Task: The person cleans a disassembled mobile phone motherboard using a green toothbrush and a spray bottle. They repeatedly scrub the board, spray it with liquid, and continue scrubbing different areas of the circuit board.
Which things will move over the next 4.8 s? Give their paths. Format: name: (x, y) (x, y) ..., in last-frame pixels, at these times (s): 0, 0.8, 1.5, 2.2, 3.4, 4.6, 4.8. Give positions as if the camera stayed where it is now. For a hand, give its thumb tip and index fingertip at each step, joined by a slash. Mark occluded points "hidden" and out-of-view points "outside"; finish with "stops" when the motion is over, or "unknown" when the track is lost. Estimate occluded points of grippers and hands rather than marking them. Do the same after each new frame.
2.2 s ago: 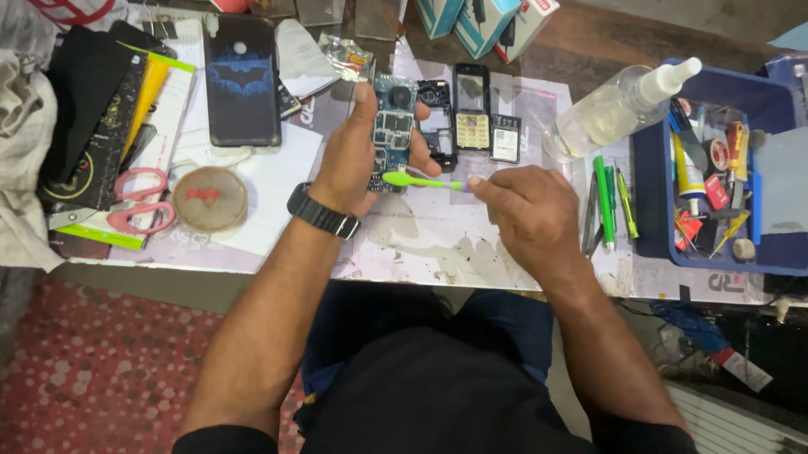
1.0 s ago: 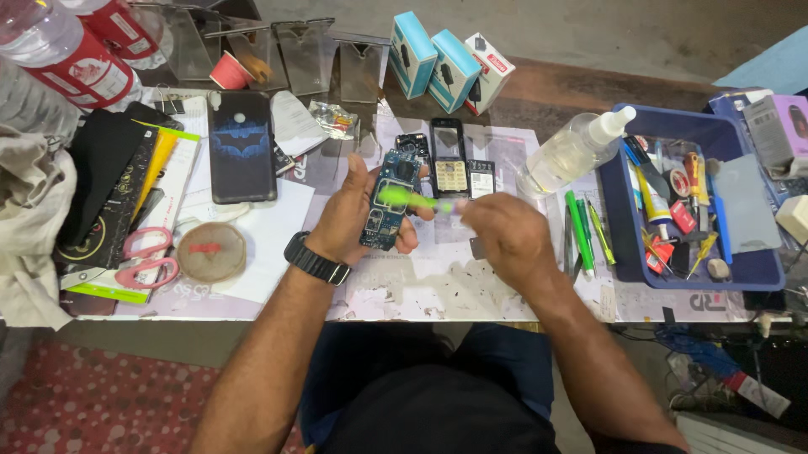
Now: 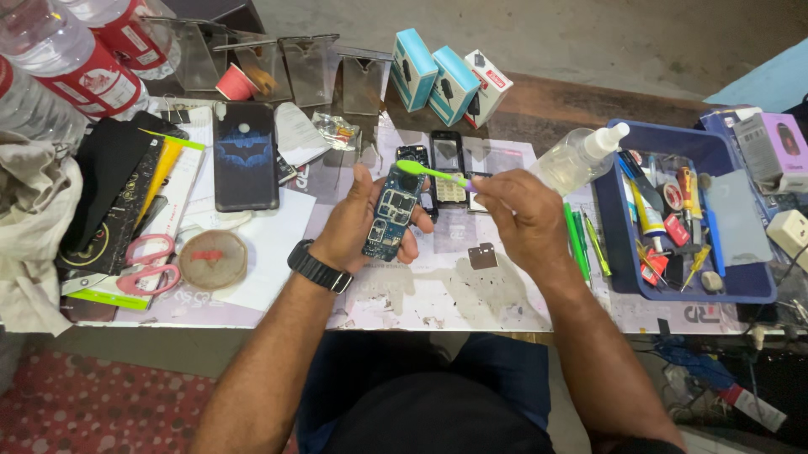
blue phone circuit board with screen: (394, 212) (387, 207) (383, 207) (381, 206) (373, 191) (383, 202) (393, 209)
green and purple toothbrush: (461, 182) (465, 190) (445, 218) (448, 234) (445, 235) (471, 195) (457, 207)
left hand: (352, 166)/(423, 186) (344, 161)/(417, 183) (341, 160)/(412, 176) (351, 158)/(403, 183) (348, 156)/(386, 170) (373, 168)/(413, 166) (367, 158)/(431, 174)
right hand: (477, 199)/(472, 183) (481, 204)/(478, 187) (476, 222)/(469, 214) (473, 237)/(464, 233) (466, 239)/(462, 238) (488, 213)/(486, 199) (488, 217)/(477, 207)

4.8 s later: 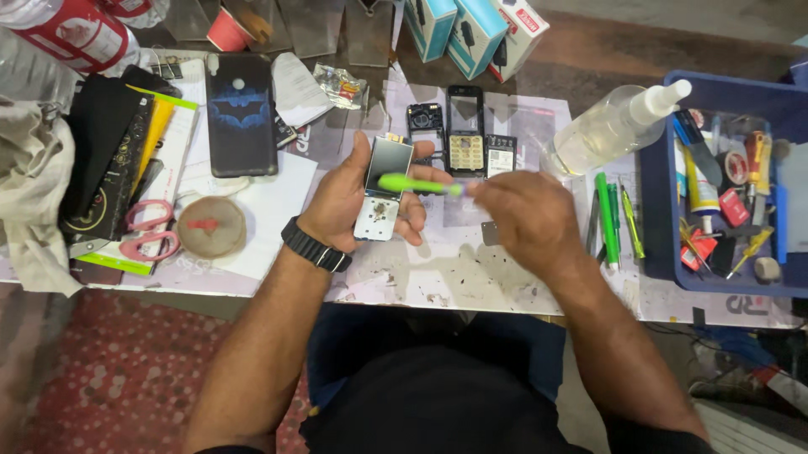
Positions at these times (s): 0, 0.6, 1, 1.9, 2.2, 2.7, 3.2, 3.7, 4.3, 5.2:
blue phone circuit board with screen: (384, 188) (380, 184) (371, 185) (363, 183) (360, 183) (371, 185) (393, 201) (388, 198) (365, 182) (371, 172)
green and purple toothbrush: (454, 189) (437, 227) (429, 236) (444, 243) (451, 240) (439, 227) (465, 197) (469, 182) (440, 227) (494, 222)
left hand: (353, 129)/(430, 146) (337, 133)/(417, 142) (325, 134)/(408, 141) (311, 138)/(397, 139) (306, 138)/(392, 136) (316, 138)/(409, 141) (413, 205)/(438, 173) (410, 198)/(428, 184) (335, 131)/(385, 150) (367, 140)/(373, 142)
right hand: (490, 201)/(476, 191) (460, 243)/(453, 232) (458, 244)/(450, 235) (461, 254)/(455, 249) (469, 252)/(461, 245) (464, 242)/(455, 233) (498, 218)/(488, 205) (498, 204)/(491, 191) (465, 239)/(458, 231) (509, 247)/(510, 235)

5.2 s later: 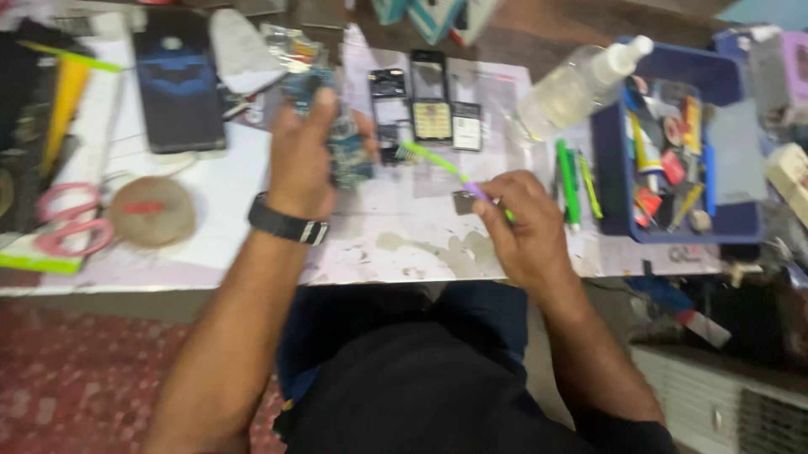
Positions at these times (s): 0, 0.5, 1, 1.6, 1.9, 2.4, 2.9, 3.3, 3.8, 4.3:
blue phone circuit board with screen: (333, 130) (327, 130) (325, 129) (326, 136) (339, 144) (351, 152) (352, 156) (356, 160) (362, 169) (362, 172)
green and purple toothbrush: (465, 180) (481, 192) (480, 195) (459, 179) (419, 191) (391, 200) (399, 196) (413, 193) (401, 209) (405, 208)
left hand: (327, 93)/(333, 97) (305, 94)/(341, 103) (330, 111)/(331, 100) (285, 82)/(345, 94) (270, 85)/(371, 105) (290, 93)/(387, 116) (294, 92)/(389, 117) (309, 87)/(390, 104) (322, 98)/(403, 122) (322, 99)/(405, 121)
right hand: (481, 205)/(481, 193) (500, 215)/(500, 200) (488, 211)/(495, 197) (466, 197)/(468, 171) (437, 201)/(431, 179) (415, 191)/(405, 183) (420, 198)/(411, 188) (446, 204)/(430, 190) (438, 218)/(419, 204) (435, 224)/(420, 208)

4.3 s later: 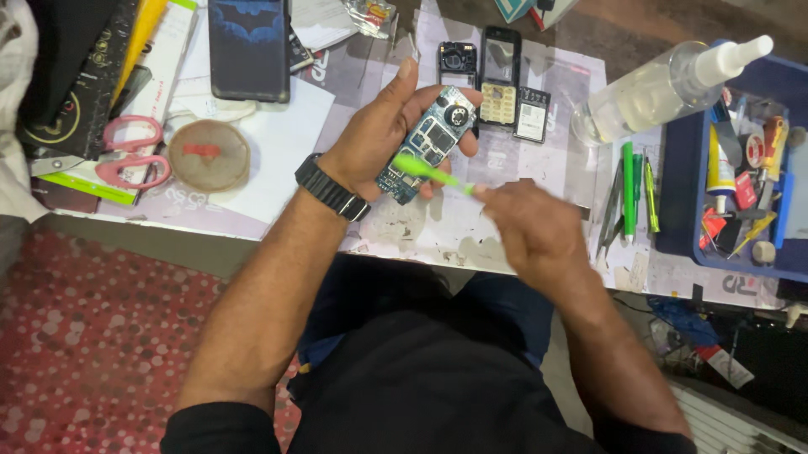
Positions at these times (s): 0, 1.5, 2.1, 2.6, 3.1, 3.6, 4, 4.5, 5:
green and purple toothbrush: (467, 188) (453, 219) (462, 191) (484, 167) (506, 148) (506, 159) (500, 151) (517, 160) (512, 160)
left hand: (404, 59)/(481, 97) (393, 58)/(460, 76) (392, 56)/(475, 87) (399, 56)/(484, 78) (396, 60)/(482, 82) stops
right hand: (494, 210)/(485, 190) (480, 230)/(465, 214) (498, 203)/(485, 189) (510, 186)/(501, 166) (521, 174)/(512, 158) (524, 181)/(517, 163) (517, 178)/(511, 164) (536, 184)/(525, 172) (530, 185)/(517, 171)

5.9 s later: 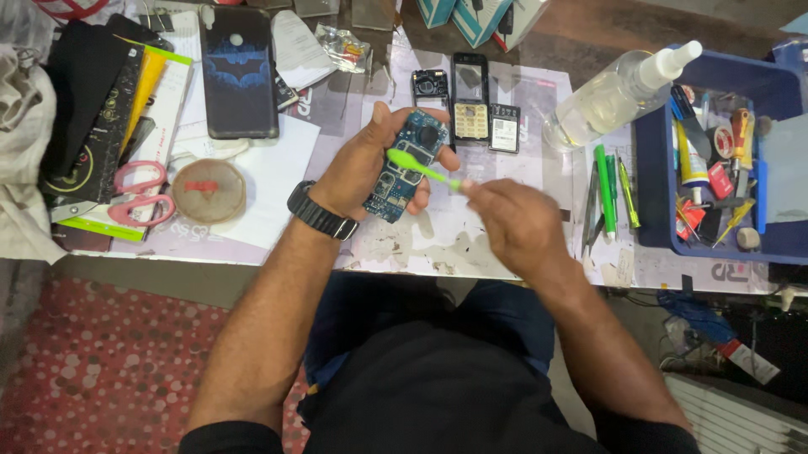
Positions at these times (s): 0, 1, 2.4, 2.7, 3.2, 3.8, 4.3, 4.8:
blue phone circuit board with screen: (405, 165) (404, 159) (654, 24) (647, 26) (507, 127) (423, 111) (421, 102) (423, 95)
green and purple toothbrush: (453, 184) (455, 183) (674, 134) (678, 141) (578, 197) (493, 192) (487, 192) (494, 199)
left hand: (371, 102)/(444, 116) (376, 102)/(433, 112) (690, 39)/(687, 8) (680, 47)/(671, 18) (534, 71)/(543, 81) (448, 86)/(448, 79) (446, 87)/(445, 81) (447, 84)/(444, 73)
right hand: (483, 196)/(473, 181) (476, 205)/(468, 186) (659, 167)/(667, 136) (656, 168)/(675, 136) (586, 234)/(576, 202) (511, 216)/(506, 197) (507, 226)/(507, 199) (511, 238)/(510, 206)

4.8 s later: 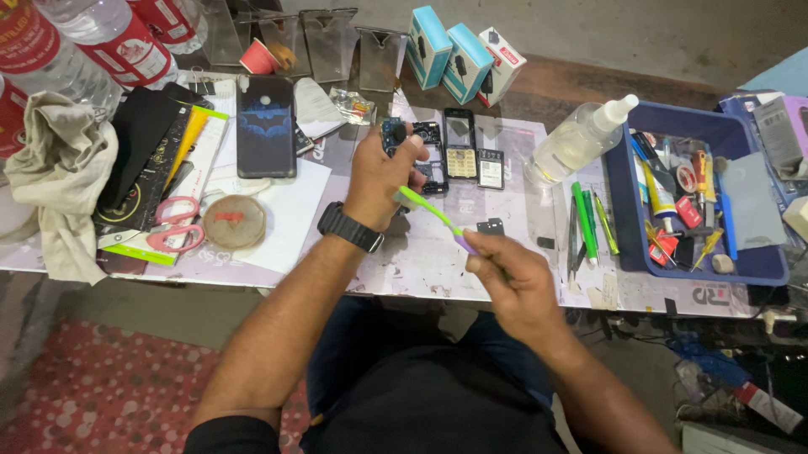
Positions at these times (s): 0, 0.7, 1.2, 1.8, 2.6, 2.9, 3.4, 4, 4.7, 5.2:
blue phone circuit board with screen: (395, 149) (392, 150) (400, 193) (408, 203) (403, 203) (403, 205) (408, 207) (407, 209) (408, 213) (407, 215)
green and purple toothbrush: (454, 231) (464, 216) (450, 235) (440, 231) (455, 214) (450, 223) (482, 199) (472, 207) (480, 203) (471, 204)
left hand: (414, 139)/(413, 131) (418, 144)/(411, 137) (371, 124)/(437, 152) (395, 130)/(449, 176) (375, 133)/(445, 175) (379, 135)/(446, 177) (395, 151)/(447, 183) (386, 143)/(450, 184) (383, 144)/(453, 183) (381, 148)/(453, 185)
right hand: (471, 265)/(468, 236) (493, 246)/(476, 230) (480, 254)/(463, 236) (476, 238)/(456, 227) (487, 227)/(472, 212) (488, 234)/(470, 220) (508, 219)/(492, 201) (498, 225)/(487, 207) (501, 220)/(488, 202) (506, 217)/(495, 210)

